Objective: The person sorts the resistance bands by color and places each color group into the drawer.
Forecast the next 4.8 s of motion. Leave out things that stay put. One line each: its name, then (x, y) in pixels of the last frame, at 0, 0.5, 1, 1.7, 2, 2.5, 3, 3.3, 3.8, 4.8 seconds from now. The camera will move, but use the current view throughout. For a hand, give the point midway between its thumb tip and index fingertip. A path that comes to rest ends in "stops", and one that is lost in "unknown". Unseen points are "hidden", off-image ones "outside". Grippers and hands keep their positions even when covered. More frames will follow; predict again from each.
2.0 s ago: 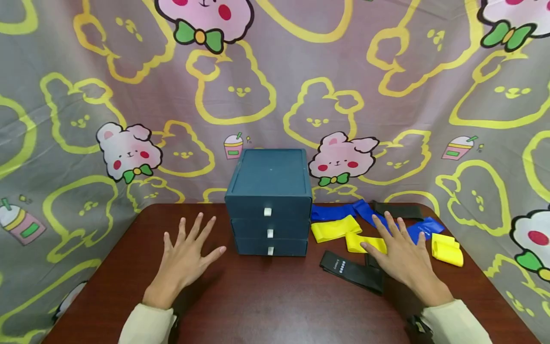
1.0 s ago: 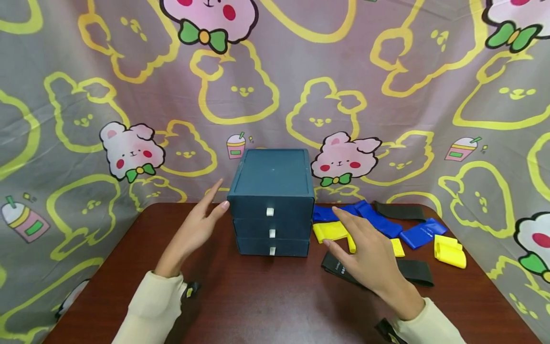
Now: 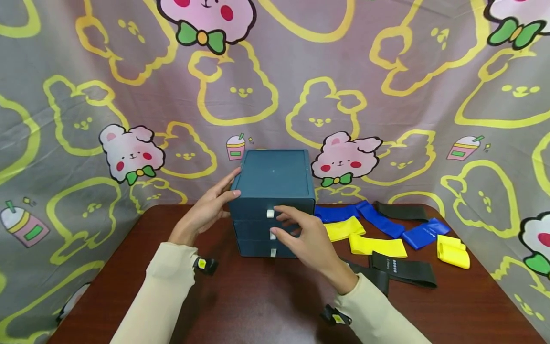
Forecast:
teal drawer with white pull tab: (269, 208) (266, 209) (266, 209) (267, 217) (268, 224) (267, 232) (267, 235) stops
right hand: (272, 220) (264, 216) (264, 215) (264, 231) (261, 243) (258, 256) (259, 263) (258, 266) (264, 267) (348, 268)

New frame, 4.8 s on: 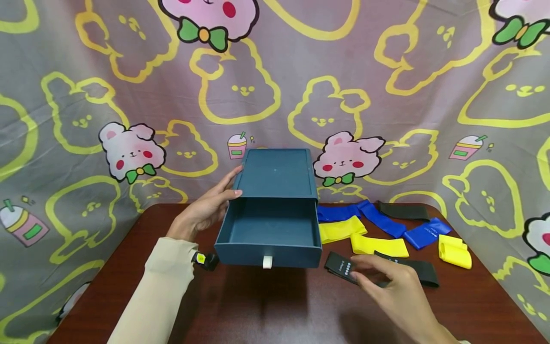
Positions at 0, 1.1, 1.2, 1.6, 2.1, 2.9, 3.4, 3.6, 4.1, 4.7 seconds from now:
black resistance band: (346, 269) (346, 269) (346, 269) (356, 272) (356, 271) (356, 265) (351, 245) (352, 231) (351, 208) (323, 178)
right hand: (351, 269) (376, 277) (376, 279) (374, 283) (375, 282) (371, 266) (368, 240) (369, 227) (368, 203) (337, 163)

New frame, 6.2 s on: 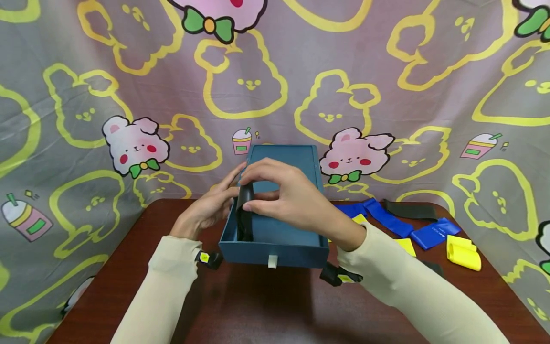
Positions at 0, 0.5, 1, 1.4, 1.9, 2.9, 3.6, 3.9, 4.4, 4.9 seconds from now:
black resistance band: (244, 214) (243, 216) (266, 227) (274, 229) stops
right hand: (241, 196) (243, 200) (278, 211) (292, 222) (297, 227) (351, 228) (397, 248) (411, 255) (421, 268) (428, 272)

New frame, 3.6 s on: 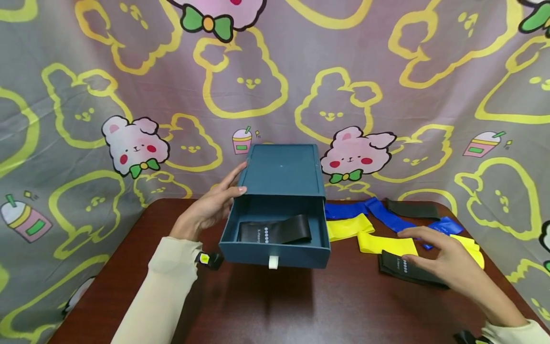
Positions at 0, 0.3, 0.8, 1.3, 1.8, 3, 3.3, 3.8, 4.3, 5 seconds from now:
black resistance band: (409, 269) (409, 269) (409, 269) (409, 269) (412, 269) (405, 260) (401, 255) (393, 247) (386, 235) (369, 208)
right hand: (399, 248) (413, 256) (423, 268) (430, 272) (435, 276) (418, 251) (413, 245) (403, 239) (391, 228) (380, 197)

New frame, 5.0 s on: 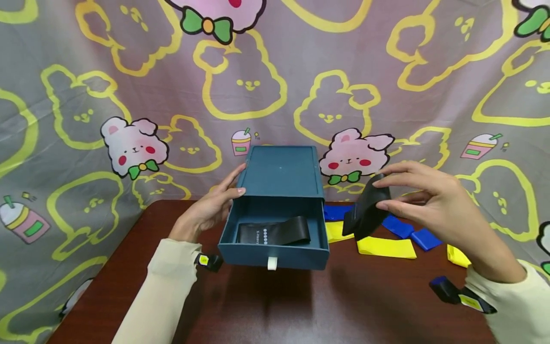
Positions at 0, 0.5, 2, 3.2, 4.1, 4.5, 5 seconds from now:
black resistance band: (368, 208) (353, 187) (244, 213) (269, 228) stops
right hand: (379, 198) (364, 176) (239, 200) (282, 223) (312, 217) (328, 212) (355, 204)

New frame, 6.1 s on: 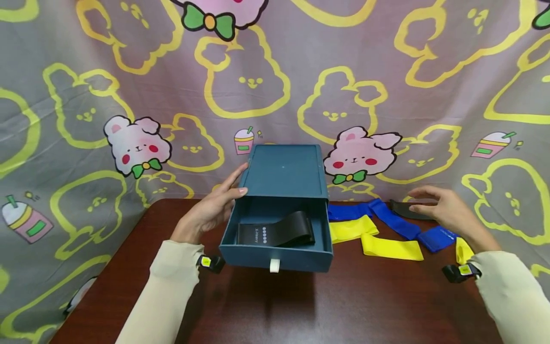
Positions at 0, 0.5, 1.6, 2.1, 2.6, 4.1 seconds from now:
black resistance band: (410, 210) (410, 210) (417, 211) (416, 210) (414, 207) (403, 188)
right hand: (408, 202) (420, 205) (435, 213) unknown

